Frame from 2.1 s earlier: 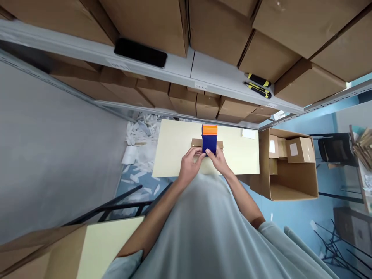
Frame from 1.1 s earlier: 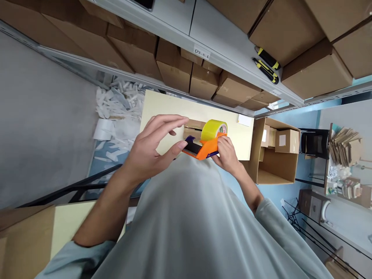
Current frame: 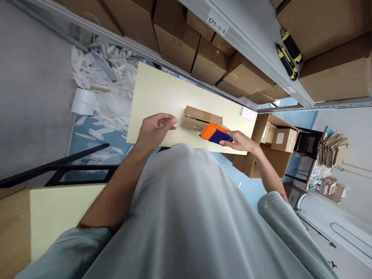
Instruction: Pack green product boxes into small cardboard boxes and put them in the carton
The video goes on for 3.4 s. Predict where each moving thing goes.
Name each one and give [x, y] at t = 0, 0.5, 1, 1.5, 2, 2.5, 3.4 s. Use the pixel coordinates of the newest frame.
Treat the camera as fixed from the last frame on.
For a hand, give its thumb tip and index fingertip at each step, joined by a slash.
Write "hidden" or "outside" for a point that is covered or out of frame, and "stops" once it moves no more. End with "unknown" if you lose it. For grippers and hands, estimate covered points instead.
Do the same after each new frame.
orange and blue tape dispenser: [216, 134] [213, 125] [210, 125] [209, 125] [205, 124] [238, 134] [228, 130]
left hand: [179, 119]/[174, 122] [177, 114]/[173, 116] [180, 116]/[178, 118] [184, 114]/[182, 116] [186, 116]/[185, 116] [187, 117]/[185, 115] [189, 117]/[185, 112]
right hand: [218, 143]/[224, 142] [212, 127]/[218, 130] [209, 127]/[215, 129] [212, 127]/[217, 129] [212, 130]/[216, 129] [248, 140]/[248, 142] [233, 135]/[232, 134]

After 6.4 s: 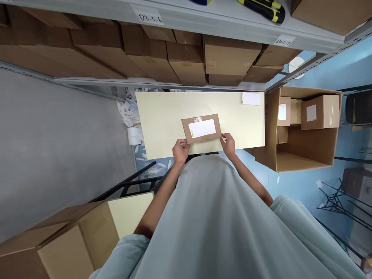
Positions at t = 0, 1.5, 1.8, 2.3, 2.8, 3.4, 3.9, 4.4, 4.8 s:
orange and blue tape dispenser: [199, 2] [199, 107] [214, 142] [225, 158] [232, 150] [230, 151] [244, 142] [243, 126] [240, 132]
small cardboard box with white label: [202, 129] [188, 119] stops
right hand: [221, 138]/[220, 135] [196, 125]/[194, 117] [208, 168]/[204, 159] [228, 182]/[226, 175] [235, 166]/[232, 162] [232, 165]/[231, 161] [240, 155]/[245, 152] [237, 138]/[241, 136] [234, 141]/[237, 139]

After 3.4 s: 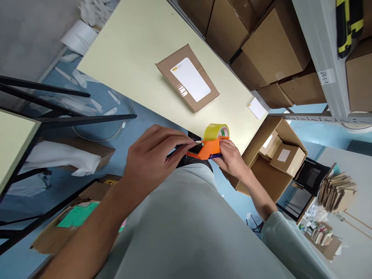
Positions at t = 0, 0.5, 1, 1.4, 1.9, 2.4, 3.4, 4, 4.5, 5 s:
orange and blue tape dispenser: [209, 145] [224, 146] [230, 132] [224, 134] [219, 137] [193, 133] [208, 126] [194, 135] [221, 142] [202, 128]
small cardboard box with white label: [188, 78] [188, 78] [188, 78] [188, 78] [183, 69] [191, 72] [198, 96] [192, 97] [191, 96] [190, 94]
left hand: [189, 141]/[193, 144] [161, 130]/[162, 133] [177, 103]/[177, 103] [181, 99]/[176, 95] [199, 95]/[179, 80] [206, 112]/[201, 86] [196, 123]/[191, 81] [214, 105]/[206, 90] [212, 108]/[207, 89] [196, 118]/[205, 104]
right hand: [209, 158]/[209, 153] [217, 155]/[223, 156] [222, 137]/[226, 138] [217, 139]/[220, 139] [213, 139]/[217, 139] [189, 139]/[193, 139] [211, 131]/[210, 131] [198, 142]/[194, 141] [220, 148]/[222, 148] [206, 136]/[204, 134]

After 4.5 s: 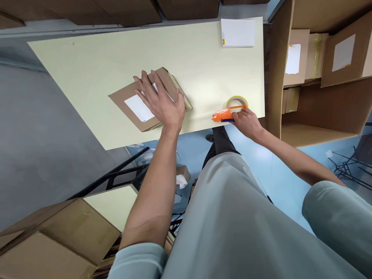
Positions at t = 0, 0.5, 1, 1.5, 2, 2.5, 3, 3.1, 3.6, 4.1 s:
orange and blue tape dispenser: [230, 112] [199, 115] [200, 124] [214, 127] [204, 91] [195, 66] [191, 59] [169, 28] hidden hidden
small cardboard box with white label: [149, 99] [140, 101] [141, 96] [140, 94] [135, 95] [131, 94] [117, 96] [103, 96] [41, 84] [124, 87]
left hand: [180, 89]/[158, 73] [176, 116]/[170, 92] [174, 97]/[140, 84] [175, 109]/[149, 86] [177, 108]/[150, 85] [175, 107]/[150, 84] [163, 105]/[146, 86] [153, 93]/[134, 71] unknown
right hand: [230, 120]/[233, 118] [206, 121]/[205, 119] [205, 131]/[204, 129] [217, 136]/[218, 133] [201, 103]/[203, 95] [188, 78]/[198, 75] [192, 78]/[188, 66] [179, 52]/[171, 41] unknown

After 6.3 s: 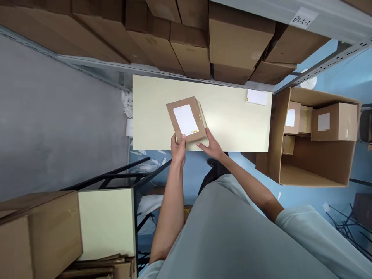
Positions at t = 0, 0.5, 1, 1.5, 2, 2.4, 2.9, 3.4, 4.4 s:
small cardboard box with white label: [187, 120] [199, 126] [200, 125] [210, 127] [212, 125] [213, 121] [216, 115] [212, 111] [212, 111]
left hand: [183, 134]/[181, 131] [198, 136]/[175, 128] [200, 143]/[193, 137] [203, 133]/[190, 124] [210, 134]/[206, 122] [200, 119]/[197, 116] [198, 125]/[197, 121] [194, 111]/[196, 104] [245, 106]/[246, 103]
right hand: [194, 143]/[205, 127] [202, 160]/[200, 148] [221, 125]/[220, 117] [228, 133]/[229, 120] [218, 135]/[223, 120] [228, 130]/[229, 123] [232, 131]/[231, 124] [232, 123]/[236, 116] [246, 105]/[241, 104]

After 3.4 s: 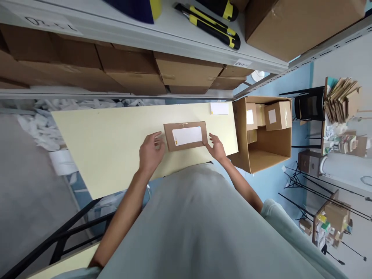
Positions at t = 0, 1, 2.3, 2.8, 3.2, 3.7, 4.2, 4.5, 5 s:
white shipping label: [220, 109] [220, 109] [234, 107] [241, 114] [240, 123] [201, 156] [196, 154] [190, 154] [194, 173]
left hand: [164, 141]/[163, 133] [214, 127]/[214, 122] [224, 115]/[225, 107] [223, 117]/[224, 108] [245, 121]/[240, 128] [201, 161]/[200, 163] [187, 178]/[188, 177] [182, 185]/[182, 183] [175, 179]/[179, 178]
right hand: [205, 141]/[207, 132] [213, 116]/[208, 116] [242, 104]/[239, 106] [248, 114]/[246, 116] [243, 132]/[239, 132] [206, 157]/[204, 156] [200, 158]/[215, 160] [194, 160]/[212, 161] [183, 167]/[185, 166]

